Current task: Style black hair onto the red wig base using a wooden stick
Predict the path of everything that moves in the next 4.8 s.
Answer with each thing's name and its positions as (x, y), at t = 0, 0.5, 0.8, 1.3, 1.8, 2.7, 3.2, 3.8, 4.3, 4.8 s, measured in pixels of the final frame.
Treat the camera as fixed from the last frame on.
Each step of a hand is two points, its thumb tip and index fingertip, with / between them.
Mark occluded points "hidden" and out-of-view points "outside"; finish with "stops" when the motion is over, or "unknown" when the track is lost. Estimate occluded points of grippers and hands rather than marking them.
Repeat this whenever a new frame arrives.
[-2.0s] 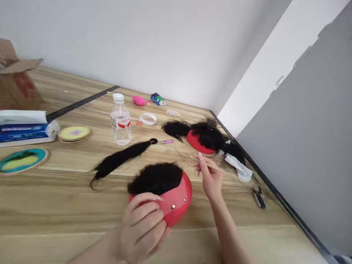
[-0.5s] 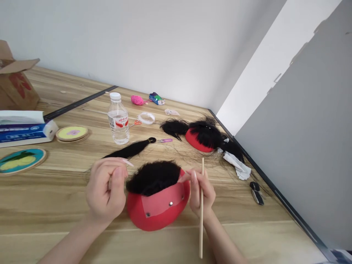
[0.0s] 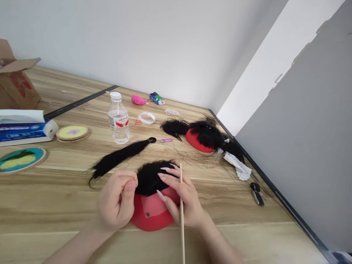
wooden stick: (182, 214) (183, 209) (211, 211) (202, 224) (201, 225) (196, 222) (206, 222) (199, 224) (201, 223) (213, 218)
left hand: (130, 181)/(136, 189) (152, 209)/(161, 216) (151, 198)/(161, 203) (146, 192)/(155, 197) (154, 203)/(157, 216) (149, 195)/(156, 201) stops
right hand: (164, 197)/(161, 179) (161, 216)/(170, 169) (207, 188)/(194, 171) (181, 197)/(175, 198) (182, 199)/(175, 197) (177, 199)/(172, 199) (178, 200)/(173, 202) (176, 201)/(170, 203) (174, 198)/(168, 200) (176, 197)/(172, 200)

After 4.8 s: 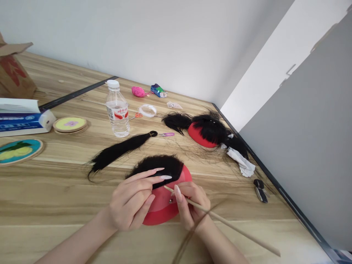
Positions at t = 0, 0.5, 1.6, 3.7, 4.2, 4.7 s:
wooden stick: (219, 219) (206, 178) (202, 177) (199, 160) (188, 155) (199, 164)
left hand: (149, 193)/(158, 199) (147, 203)/(150, 203) (157, 190)/(158, 197) (164, 209)/(163, 219) (163, 209)/(164, 218) unknown
right hand: (179, 194)/(174, 197) (193, 177)/(184, 183) (193, 173)/(186, 182) (178, 168)/(173, 176) (180, 155)/(176, 170) (191, 162)/(183, 174)

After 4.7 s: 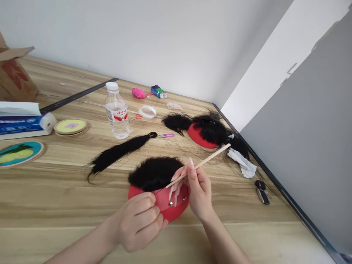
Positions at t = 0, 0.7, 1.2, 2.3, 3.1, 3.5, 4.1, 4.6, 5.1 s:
wooden stick: (198, 166) (202, 177) (202, 180) (197, 173) (198, 171) (194, 165) (197, 161) (206, 161) (194, 212)
right hand: (190, 165)/(182, 176) (196, 171)/(184, 185) (195, 174)/(182, 188) (192, 167)/(181, 179) (196, 165)/(186, 176) (187, 166)/(184, 167) (190, 161)/(188, 161) (192, 157)/(193, 159) (182, 197)/(175, 187)

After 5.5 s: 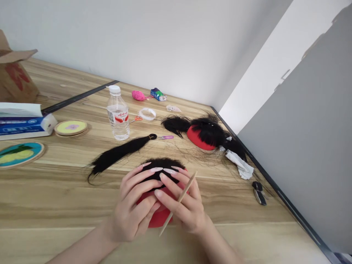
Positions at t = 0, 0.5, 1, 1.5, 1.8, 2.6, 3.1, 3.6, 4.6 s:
wooden stick: (178, 203) (187, 182) (186, 180) (217, 188) (227, 213) (217, 206) (217, 212) (215, 224) (211, 191)
left hand: (152, 200)/(161, 201) (155, 212)/(160, 225) (117, 170)/(125, 177) (158, 205)/(161, 217) (153, 199)/(159, 210) (154, 200)/(159, 211) (154, 201)/(159, 211) (154, 201)/(159, 210) (154, 205)/(155, 208)
right hand: (169, 202)/(156, 195) (181, 171)/(175, 169) (176, 174)/(178, 166) (219, 174)/(202, 158) (199, 185)/(188, 194) (183, 186)/(175, 195) (183, 187)/(173, 196) (179, 193)/(171, 199) (189, 176)/(176, 189)

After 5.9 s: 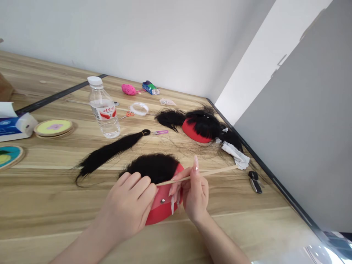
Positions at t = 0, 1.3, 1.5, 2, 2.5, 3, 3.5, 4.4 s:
left hand: (151, 191)/(151, 198) (155, 217)/(155, 228) (153, 216)/(157, 226) (151, 196)/(153, 201) (153, 193)/(150, 204) (153, 193)/(151, 204) (149, 195)/(146, 208) (148, 201)/(145, 212)
right hand: (196, 166)/(173, 184) (182, 164)/(174, 181) stops

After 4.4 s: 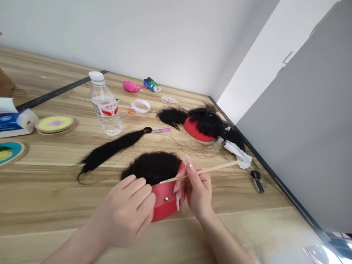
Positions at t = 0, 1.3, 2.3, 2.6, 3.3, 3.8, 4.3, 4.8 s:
left hand: (151, 200)/(148, 211) (134, 194)/(140, 204) (122, 179)/(125, 208) (124, 188)/(130, 210) (155, 203)/(158, 208) (152, 192)/(158, 194) (154, 191)/(155, 200) (151, 196)/(152, 204)

